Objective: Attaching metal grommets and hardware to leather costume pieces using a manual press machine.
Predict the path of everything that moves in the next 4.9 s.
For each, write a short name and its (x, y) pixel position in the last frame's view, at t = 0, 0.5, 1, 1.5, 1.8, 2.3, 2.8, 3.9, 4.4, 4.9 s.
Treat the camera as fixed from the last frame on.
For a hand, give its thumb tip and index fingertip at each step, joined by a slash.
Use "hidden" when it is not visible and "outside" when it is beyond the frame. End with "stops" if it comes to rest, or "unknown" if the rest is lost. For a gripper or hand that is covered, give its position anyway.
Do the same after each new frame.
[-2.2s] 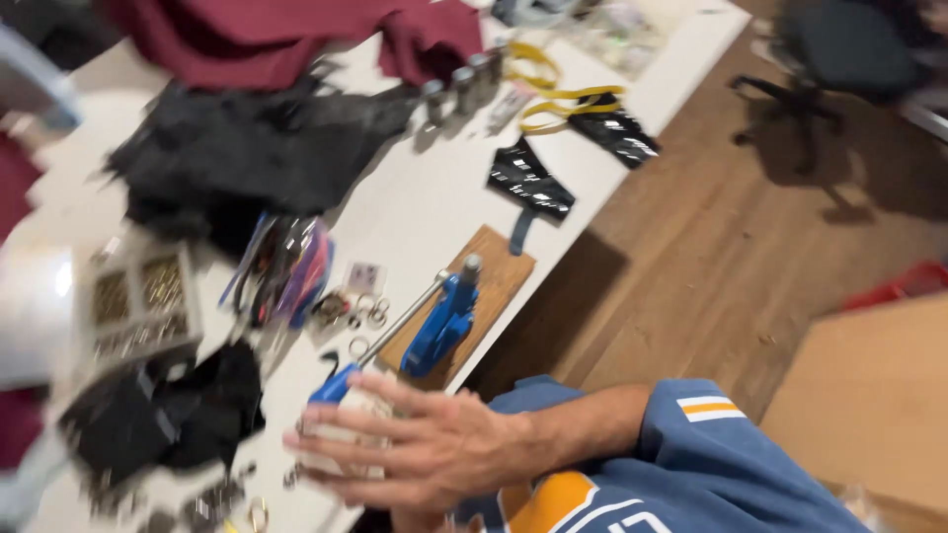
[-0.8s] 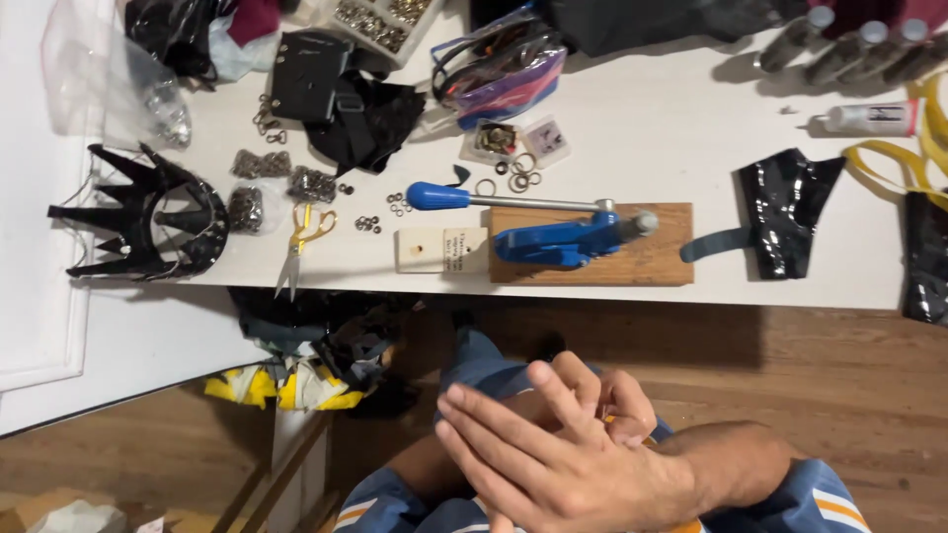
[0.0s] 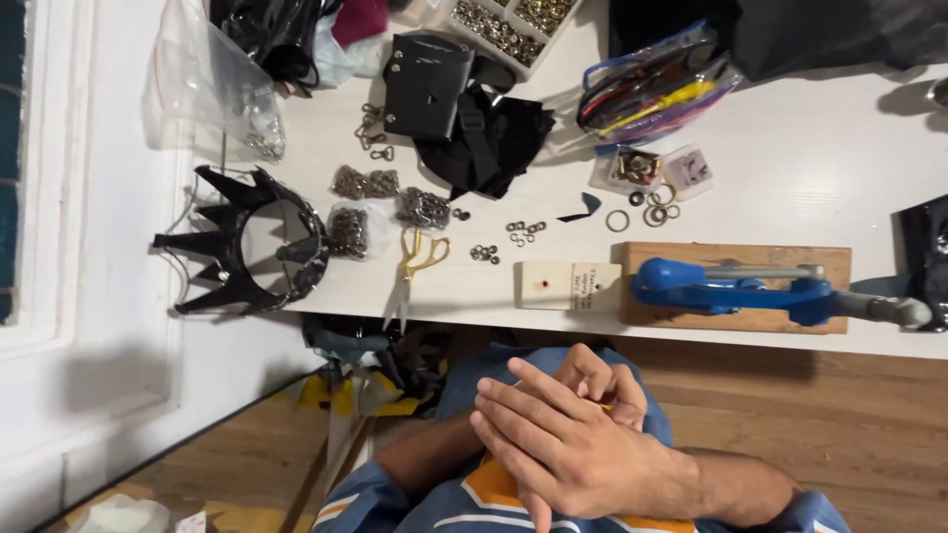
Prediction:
small clear plastic box of dies: (634, 166) (634, 166) (634, 166) (634, 166) (634, 166) (645, 184) (635, 183) stops
left hand: (526, 414)/(586, 390) (580, 444)/(626, 377) (637, 198)/(632, 185) (622, 197)/(613, 190) (615, 190)/(617, 191) (620, 190)/(634, 176) (626, 207)/(609, 180) (617, 190)/(614, 188) (634, 192)/(634, 188) (641, 197)/(643, 180)
right hand: (501, 487)/(515, 406) (632, 532)/(593, 490) outside (789, 191)/(775, 180) (685, 213)/(679, 202) (649, 204)/(650, 197) (648, 202)/(642, 188) (649, 206)/(648, 194) (658, 199)/(658, 180) (940, 368)/(926, 348)

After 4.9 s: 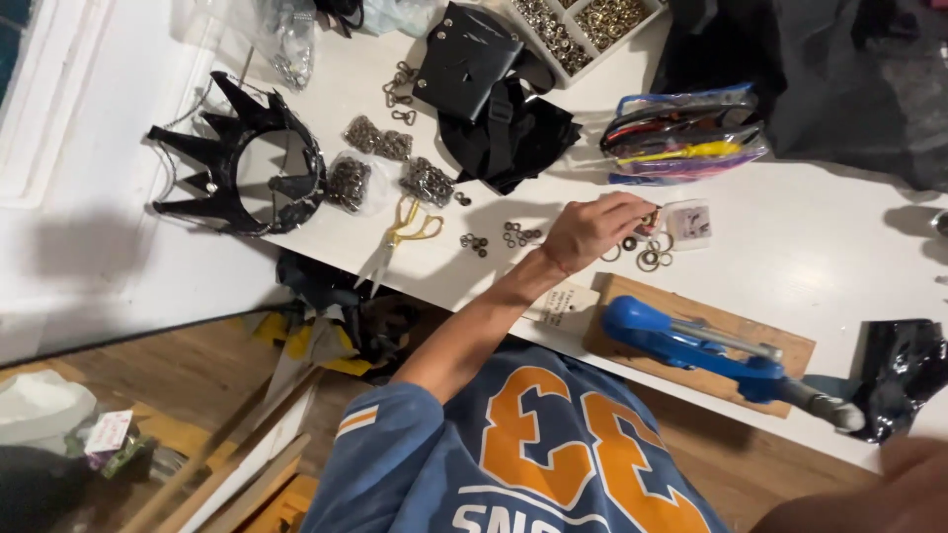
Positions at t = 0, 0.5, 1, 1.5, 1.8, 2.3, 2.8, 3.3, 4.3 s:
small metal press die: hidden (439, 242) (469, 246) (488, 268) (491, 275) (486, 286) (479, 297) (583, 366) (733, 415)
left hand: (634, 223)/(642, 207) (448, 243)/(436, 215) (472, 256)/(447, 222) (492, 272)/(456, 240) (491, 285)/(453, 252) (486, 297)/(467, 270) (483, 309)/(445, 274) (571, 367)/(585, 357) (729, 423)/(723, 403)
right hand: (841, 466)/(836, 444) (520, 224)/(521, 211) (495, 247)/(495, 229) (503, 280)/(503, 260) (497, 289)/(502, 268) (486, 305)/(498, 276) (476, 316)/(489, 285) (586, 400)/(602, 385) (760, 437)/(772, 416)

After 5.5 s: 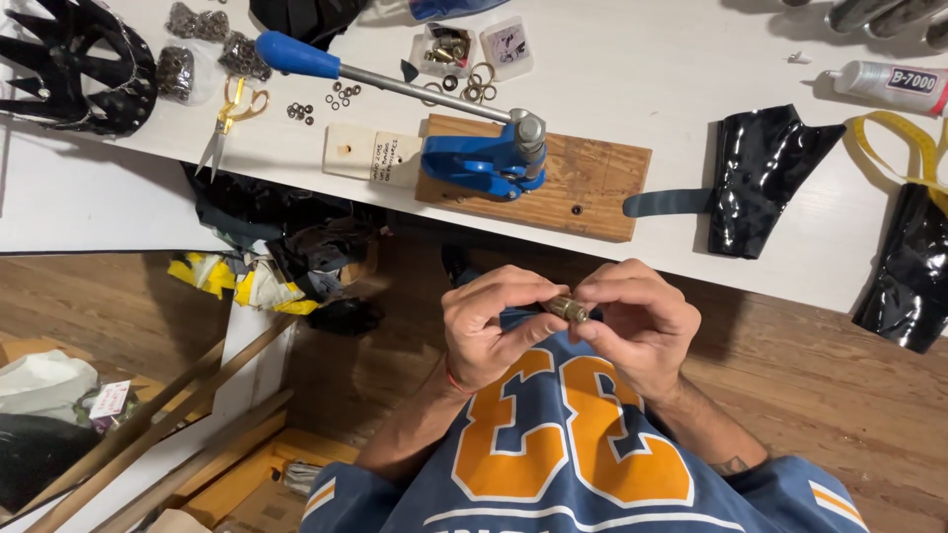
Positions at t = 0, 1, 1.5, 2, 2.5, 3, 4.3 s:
left hand: (569, 325)/(556, 291) (529, 177)/(517, 174) (532, 178)/(523, 166) (540, 178)/(527, 175) (486, 214)/(476, 187) (523, 204)/(517, 175) (545, 172)/(546, 163)
right hand: (576, 322)/(585, 292) (623, 237)/(621, 219) (619, 228)/(619, 211) (582, 202)/(583, 188) (564, 169)/(563, 157) (577, 176)/(573, 155) (554, 171)/(547, 175)

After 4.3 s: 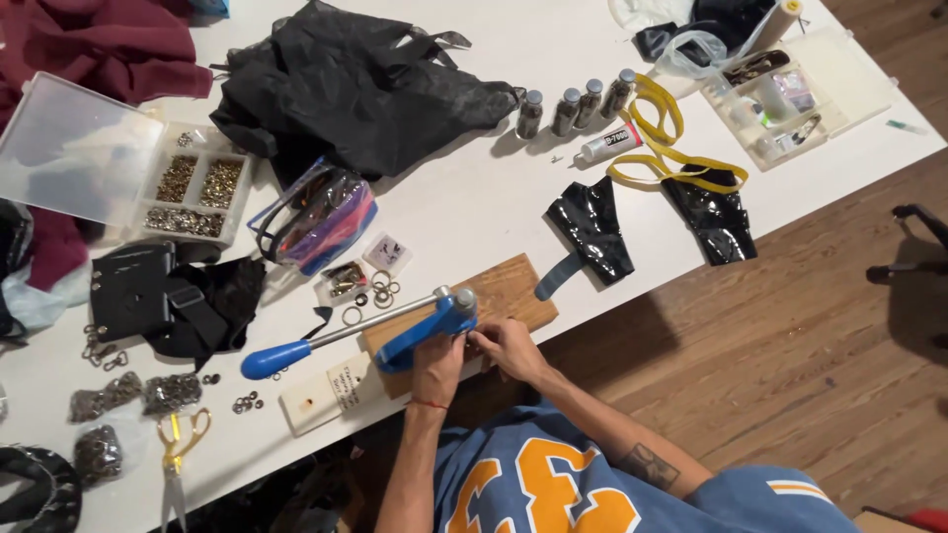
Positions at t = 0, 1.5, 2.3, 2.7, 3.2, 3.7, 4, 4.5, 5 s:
left hand: (465, 337)/(460, 331) (480, 345)/(470, 339) (442, 389)/(423, 373) (441, 389)/(428, 377) (453, 395)/(441, 383) (424, 391)/(411, 379) (362, 351)/(346, 338) (354, 318)/(341, 309) (359, 314)/(349, 314)
right hand: (473, 333)/(469, 338) (504, 347)/(502, 340) (481, 334)/(479, 322) (506, 324)/(501, 303) (482, 324)/(487, 314) (492, 331)/(501, 318) (490, 332)/(499, 323) (493, 349)/(493, 335) (493, 358)/(490, 336)

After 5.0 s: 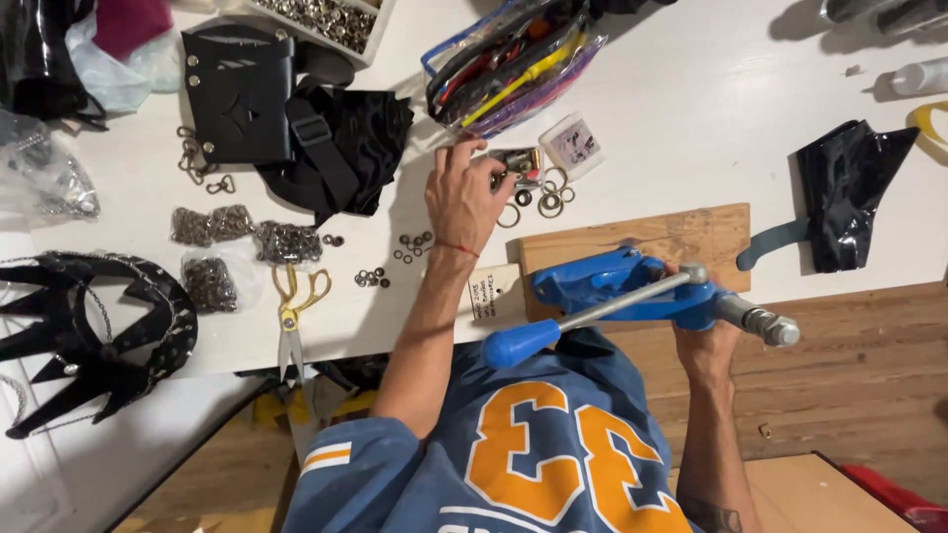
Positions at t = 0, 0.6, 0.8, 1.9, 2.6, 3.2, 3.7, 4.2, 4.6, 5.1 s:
brass cylindrical press die: hidden (454, 191) (495, 178) (501, 294) hidden hidden hidden hidden hidden hidden
left hand: (511, 179)/(498, 174) (459, 199)/(449, 181) (500, 187)/(497, 167) (510, 302)/(498, 288) (483, 189)/(488, 174) (498, 224)/(487, 195) (510, 228)/(490, 197) (484, 201)/(478, 208) (513, 211)/(490, 219) (515, 223)/(501, 218)
right hand: (665, 295)/(673, 269) (677, 294)/(678, 276) (675, 290)/(674, 272) (663, 270)/(666, 264) (669, 303)/(683, 289) (670, 317)/(685, 294) (672, 314)/(679, 291) stops

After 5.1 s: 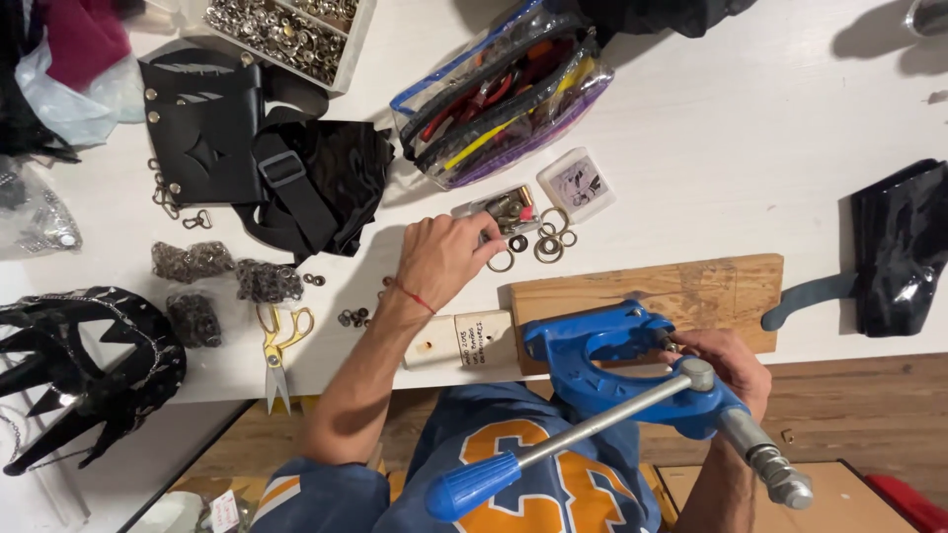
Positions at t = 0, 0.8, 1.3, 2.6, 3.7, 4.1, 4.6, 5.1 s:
small clear plastic box of dies: (504, 212) (518, 205) (509, 204) (501, 224) (499, 248) hidden hidden hidden
left hand: (506, 246)/(491, 237) (518, 234)/(512, 223) (512, 237)/(522, 212) (506, 240)/(498, 231) (627, 369)/(607, 351) (667, 312)/(652, 298) stops
right hand: (671, 359)/(682, 335) (681, 361)/(684, 337) (584, 238)/(570, 224) (538, 214)/(518, 228) (694, 288)/(689, 269) (685, 287)/(685, 279) (680, 279)/(677, 272) (676, 286)/(684, 275)

